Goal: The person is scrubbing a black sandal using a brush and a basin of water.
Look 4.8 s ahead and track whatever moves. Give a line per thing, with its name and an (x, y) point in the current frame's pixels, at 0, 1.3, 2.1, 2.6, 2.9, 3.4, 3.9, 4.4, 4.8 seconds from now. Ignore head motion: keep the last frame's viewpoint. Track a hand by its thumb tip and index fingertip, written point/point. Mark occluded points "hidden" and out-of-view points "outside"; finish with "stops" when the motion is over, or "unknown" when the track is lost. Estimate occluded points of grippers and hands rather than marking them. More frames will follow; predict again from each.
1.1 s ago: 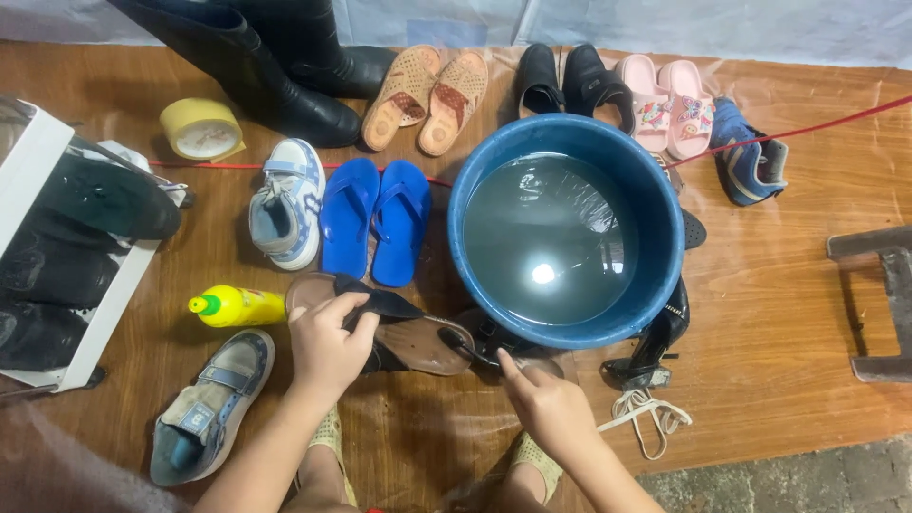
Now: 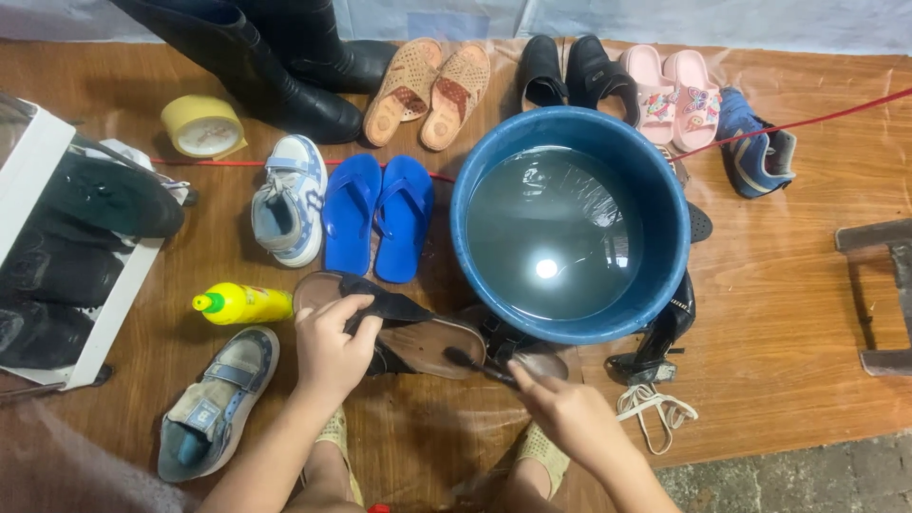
black sandal with brown insole: (392, 328) (390, 334) (389, 329) (389, 330) (388, 329) (391, 331) (391, 330) (406, 342) (408, 343)
small black brush: (486, 370) (465, 381) (485, 360) (478, 366) (492, 378) (500, 375) (550, 307) (555, 294) (541, 275)
left hand: (370, 317)/(371, 300) (368, 323)/(368, 305) (366, 323)/(366, 304) (366, 326)/(365, 305) (365, 325)/(366, 305) (367, 325)/(369, 303) (366, 320)/(369, 307) (384, 328)/(385, 315) (388, 329)/(390, 313)
right hand: (529, 397)/(517, 362) (512, 410)/(494, 370) (531, 389)/(521, 351) (523, 391)/(514, 358) (537, 408)/(526, 376) (551, 412)/(530, 371) (562, 333)/(548, 331) (554, 299)/(561, 303) (554, 295)/(560, 290)

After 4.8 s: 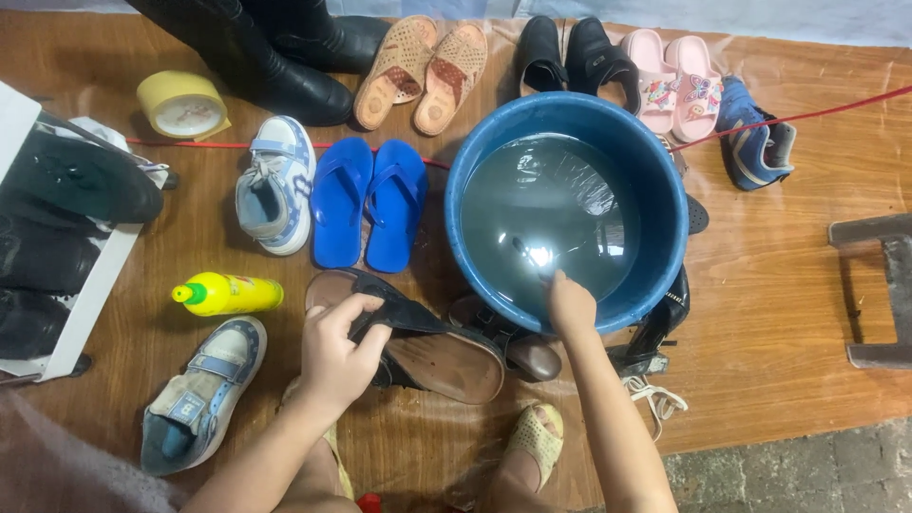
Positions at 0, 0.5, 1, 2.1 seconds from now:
black sandal with brown insole: (405, 338) (402, 340) (401, 339) (385, 327)
small black brush: (539, 266) (531, 264) (530, 266) (484, 367)
left hand: (384, 323)/(386, 306) (381, 324)/(383, 307) (380, 322)/(380, 306) (364, 317)/(363, 301)
right hand: (551, 287)/(557, 282) (550, 284)/(549, 284) (552, 290)/(548, 285) (531, 381)/(532, 363)

